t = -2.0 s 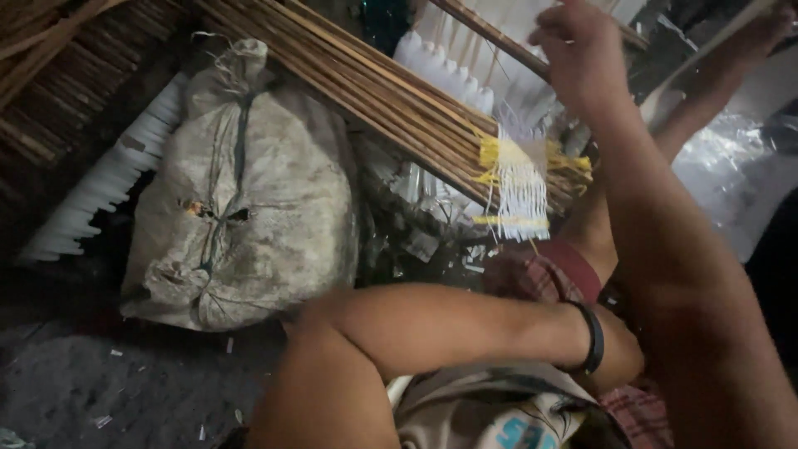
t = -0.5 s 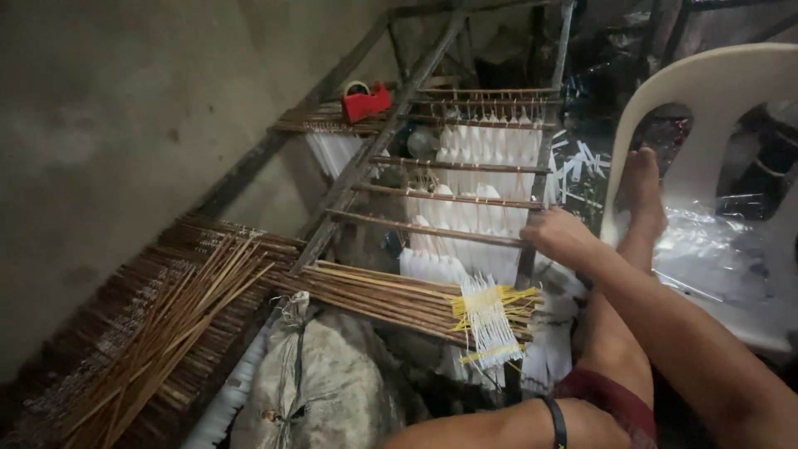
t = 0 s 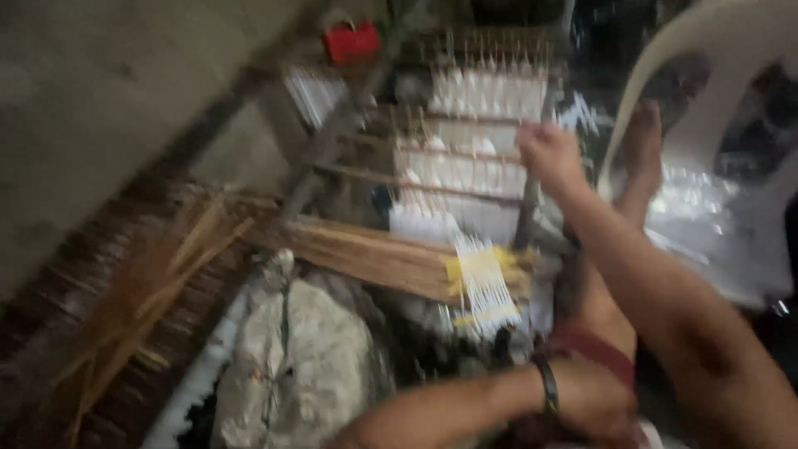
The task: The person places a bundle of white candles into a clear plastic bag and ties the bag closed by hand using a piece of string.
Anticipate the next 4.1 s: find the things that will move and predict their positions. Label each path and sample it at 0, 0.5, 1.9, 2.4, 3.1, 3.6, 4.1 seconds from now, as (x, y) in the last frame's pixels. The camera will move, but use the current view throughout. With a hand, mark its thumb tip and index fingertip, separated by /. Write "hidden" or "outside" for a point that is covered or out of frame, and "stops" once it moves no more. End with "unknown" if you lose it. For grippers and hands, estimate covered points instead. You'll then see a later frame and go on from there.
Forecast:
clear plastic bag: hidden hidden hidden hidden (682, 229) (675, 242) (600, 352)
left hand: (637, 438)/(609, 426) (709, 338)/(716, 338) outside (685, 304)/(678, 302) (660, 237)/(663, 238) (656, 265)/(670, 255) (598, 392)/(592, 377)

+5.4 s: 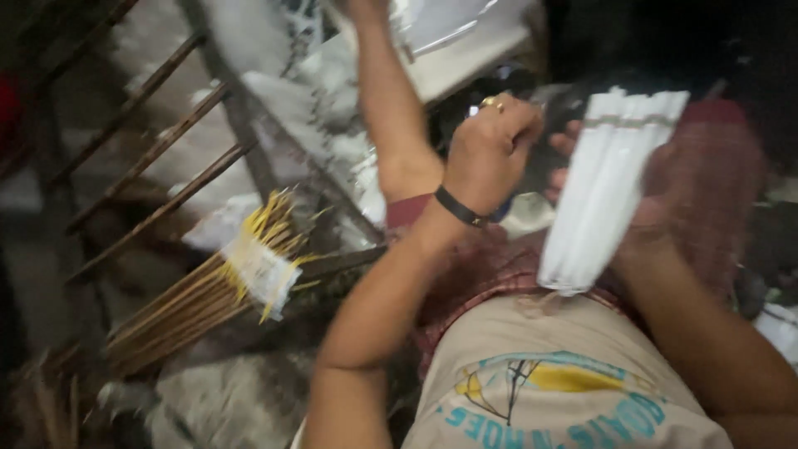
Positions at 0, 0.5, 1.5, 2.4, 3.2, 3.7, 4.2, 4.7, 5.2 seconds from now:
bundle of white candles: (605, 187) (593, 200) (567, 231) (549, 244) (448, 224) (396, 212) (417, 243) (425, 189) (379, 210)
clear plastic bag: (539, 125) (534, 158) (533, 108) (513, 141) (457, 221) (403, 218) (408, 227) (427, 145) (361, 182)
left hand: (526, 131)/(532, 136) (485, 129)/(494, 102) (512, 192)/(541, 143) (527, 203)/(552, 155) (421, 250)/(424, 209) (373, 231)/(376, 186) (368, 235)/(360, 179) (413, 252)/(395, 212) (394, 251)/(374, 214)
right hand: (681, 150)/(582, 125) (642, 160)/(580, 148) (575, 177)/(537, 196) (526, 225)/(518, 194) (465, 223)/(464, 238) (431, 212)/(406, 182) (410, 241)/(422, 172) (423, 193)/(435, 154) (421, 255)/(414, 222)

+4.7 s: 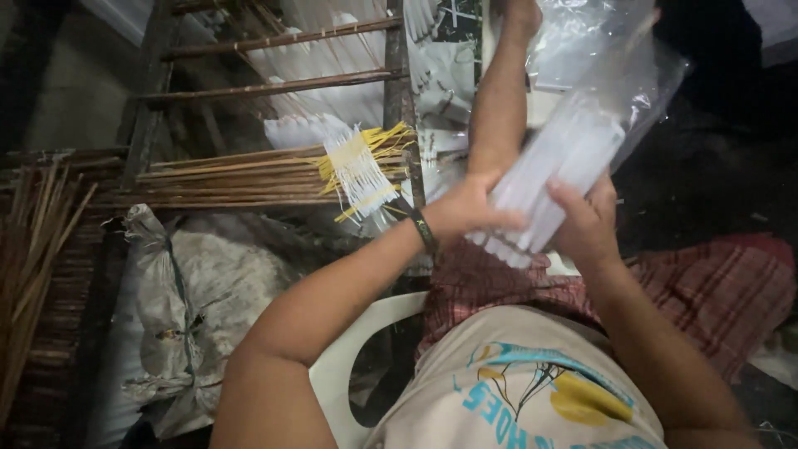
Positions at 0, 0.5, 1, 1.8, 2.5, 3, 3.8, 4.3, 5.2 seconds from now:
bundle of white candles: (552, 178) (499, 178) (499, 205) (581, 171) (502, 209) (498, 217) (466, 239) (465, 230) (467, 231)
clear plastic bag: (580, 143) (499, 146) (498, 193) (569, 182) (493, 216) (491, 222) (465, 240) (461, 231) (464, 231)
left hand: (527, 221)/(511, 186) (505, 213)/(504, 175) (505, 228)/(509, 187) (550, 201)/(561, 194) (457, 245)/(449, 245) (460, 258)/(455, 259) (422, 252)/(423, 259) (408, 240)/(404, 243) (407, 241)/(405, 242)
right hand: (546, 182)/(565, 159) (501, 236)/(509, 206) (495, 237)/(495, 211) (532, 193)/(541, 202) (453, 266)/(449, 243) (461, 228)/(460, 197) (410, 191)/(407, 185) (406, 196)/(405, 187) (416, 195)/(415, 185)

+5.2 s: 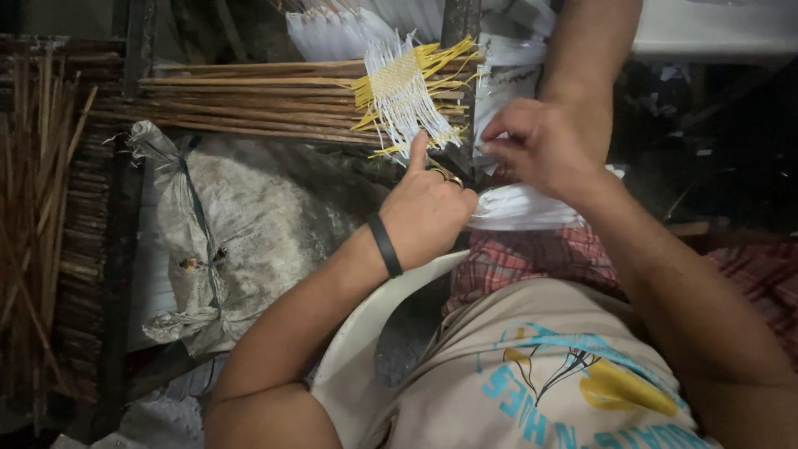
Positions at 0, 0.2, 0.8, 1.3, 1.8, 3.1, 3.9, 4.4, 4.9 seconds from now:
bundle of white candles: (539, 206) (539, 204) (541, 204) (574, 210) (617, 208) (619, 214) (608, 247) (592, 207) (587, 234)
clear plastic bag: (534, 206) (534, 204) (539, 205) (569, 212) (593, 216) (603, 211) (603, 246) (570, 212) (578, 233)
piece of yellow string: hidden (452, 134) (600, 129) (648, 232) hidden (557, 263) (558, 250) (559, 242) (581, 222)
left hand: (460, 207)/(458, 209) (461, 207)/(456, 209) (452, 214)/(454, 223) (509, 238)/(487, 240) (580, 230)/(573, 240) (550, 212)/(542, 220) (562, 242)/(551, 247) (558, 207)/(549, 213) (580, 217)/(549, 226)
right hand: (478, 148)/(480, 136) (460, 150)/(464, 136) (592, 148)/(603, 153) (648, 243)/(647, 245) (573, 267)/(593, 263) (564, 255)/(560, 246) (522, 199)/(523, 210) (569, 236)/(569, 232) (590, 208)/(584, 214)

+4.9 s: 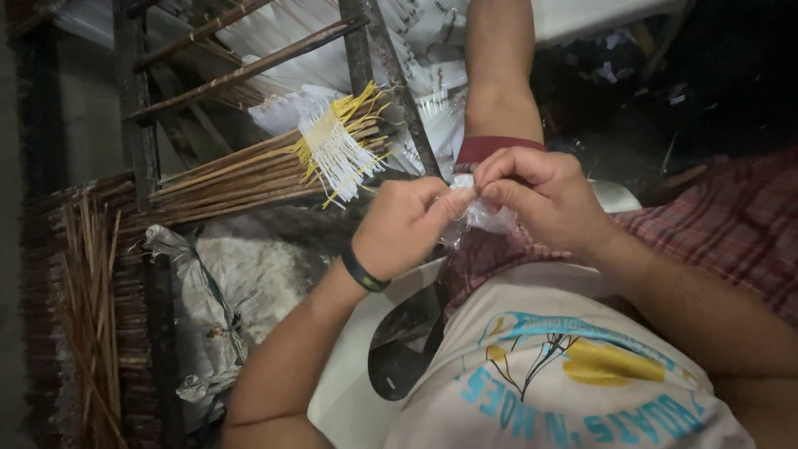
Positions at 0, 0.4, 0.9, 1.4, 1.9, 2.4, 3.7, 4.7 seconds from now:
piece of yellow string: (475, 200) (461, 220) (472, 225) (477, 224) (472, 199) (483, 196) (477, 192) hidden
left hand: (467, 195)/(452, 211) (452, 193)/(472, 188) (451, 197)/(476, 187) (482, 225)/(479, 193) (475, 195)/(473, 196) (480, 191)/(480, 194) (474, 180)/(474, 180) (485, 191)/(482, 152)
right hand: (479, 186)/(479, 192) (484, 185)/(484, 191) (488, 186)/(488, 189) (491, 184)/(489, 189) (484, 216)/(477, 206) (490, 190)/(485, 183) (482, 202)/(475, 197) (469, 196)/(460, 179)

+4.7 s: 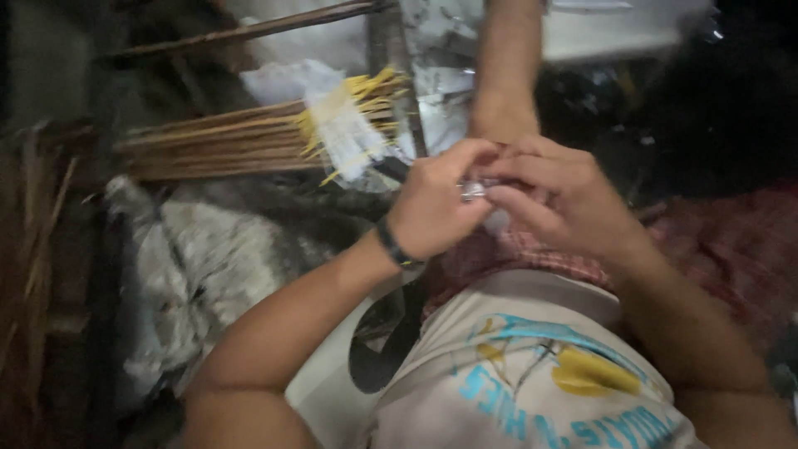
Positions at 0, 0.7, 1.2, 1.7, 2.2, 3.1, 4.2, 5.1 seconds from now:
bundle of white candles: (493, 210) (506, 205) (495, 211) (498, 203) (499, 203) (497, 201) (504, 202) (501, 192)
clear plastic bag: (484, 201) (504, 200) (488, 203) (492, 199) (492, 199) (490, 198) (500, 197) (496, 184)
left hand: (501, 192)/(505, 153) (517, 189)/(508, 133) (516, 214)/(505, 148) (485, 160)/(496, 142) (481, 152)/(499, 140) (462, 141)/(494, 155) (488, 188)/(508, 169) (480, 167)/(493, 142)
right hand: (492, 192)/(485, 174) (528, 158)/(526, 172) (499, 190)/(494, 175) (508, 188)/(502, 172) (514, 174)/(507, 172) (516, 174)/(506, 170) (499, 192)/(495, 152) (511, 186)/(510, 160)

